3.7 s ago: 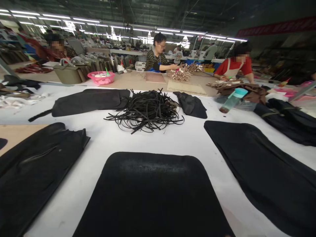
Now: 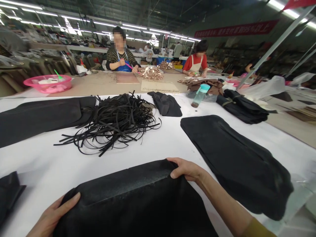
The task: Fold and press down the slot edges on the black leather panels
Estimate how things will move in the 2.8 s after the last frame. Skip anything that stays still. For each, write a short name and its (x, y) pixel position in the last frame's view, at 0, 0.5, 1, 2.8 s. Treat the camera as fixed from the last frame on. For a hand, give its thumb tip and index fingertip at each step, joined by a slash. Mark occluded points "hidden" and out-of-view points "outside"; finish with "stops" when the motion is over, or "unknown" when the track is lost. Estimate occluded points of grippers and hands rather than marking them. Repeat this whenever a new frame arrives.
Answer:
black leather panel with slot: (136, 205) (135, 199) (136, 204) (129, 208)
right hand: (174, 179)/(164, 166) (172, 175)/(163, 167) (173, 167)/(166, 169) (163, 169)/(161, 162)

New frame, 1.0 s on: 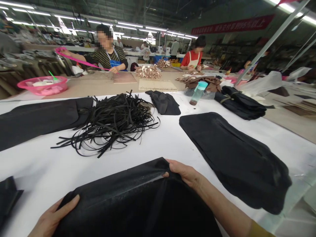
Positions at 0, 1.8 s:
black leather panel with slot: (136, 205) (122, 215)
left hand: (84, 196)/(81, 188) (77, 204)/(81, 197)
right hand: (171, 167)/(165, 169) (162, 168)/(159, 162)

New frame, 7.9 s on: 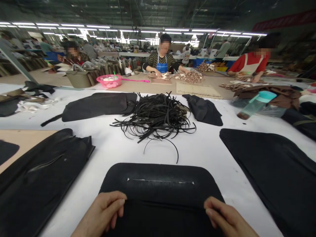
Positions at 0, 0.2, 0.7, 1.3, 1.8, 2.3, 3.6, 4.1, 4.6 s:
thin black strip: (165, 205) (160, 200) (158, 186) (156, 183) (158, 184) stops
left hand: (126, 197)/(123, 212) (127, 196)/(120, 207) (129, 183)/(123, 194) (127, 180)/(121, 191) (127, 179)/(122, 188) (124, 180)/(122, 186) (152, 211)/(161, 196) (162, 219)/(167, 193) (130, 212)/(138, 192)

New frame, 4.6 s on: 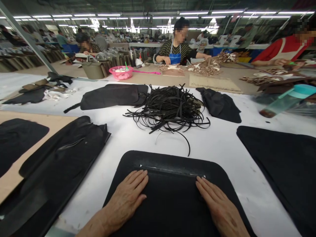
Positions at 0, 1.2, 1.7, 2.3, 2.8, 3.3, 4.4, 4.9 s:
thin black strip: hidden (172, 202) (173, 173) (174, 164) (173, 166) stops
left hand: (144, 194)/(151, 178) (168, 199)/(171, 209) (141, 166)/(138, 173) (139, 160)/(138, 164) (138, 161)/(137, 165) (138, 161)/(137, 164) (133, 172)/(148, 165) (135, 173)/(149, 163)
right hand: (212, 201)/(196, 184) (179, 214)/(173, 215) (213, 180)/(208, 186) (206, 169)/(210, 179) (206, 169)/(209, 178) (206, 168)/(210, 176) (209, 172)/(211, 177) (208, 173)/(200, 171)

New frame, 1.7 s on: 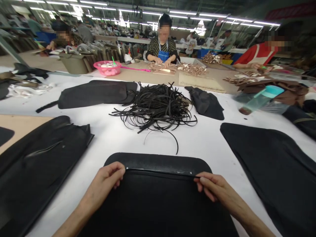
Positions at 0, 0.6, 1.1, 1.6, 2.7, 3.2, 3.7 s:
thin black strip: (160, 173) (162, 164) (161, 166) (160, 165) (161, 167) (160, 167) (156, 167)
left hand: (126, 170)/(123, 177) (124, 163)/(124, 167) (124, 163)/(123, 168) (124, 163)/(123, 167) (118, 176)/(135, 166) (120, 177)/(136, 165) (117, 173)/(130, 163)
right hand: (198, 176)/(194, 182) (192, 166)/(196, 176) (192, 165)/(195, 174) (192, 164)/(196, 172) (195, 168)/(196, 173) (194, 169)/(187, 168) (170, 178)/(160, 166)

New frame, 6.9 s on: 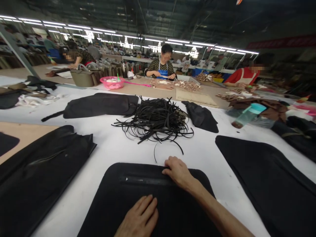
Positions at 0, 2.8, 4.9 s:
black leather panel with slot: (153, 204) (150, 197) (151, 187)
left hand: (147, 218)/(157, 213) (122, 191)/(128, 194) unknown
right hand: (164, 170)/(166, 170) (183, 197)/(180, 201) (159, 187)/(159, 192)

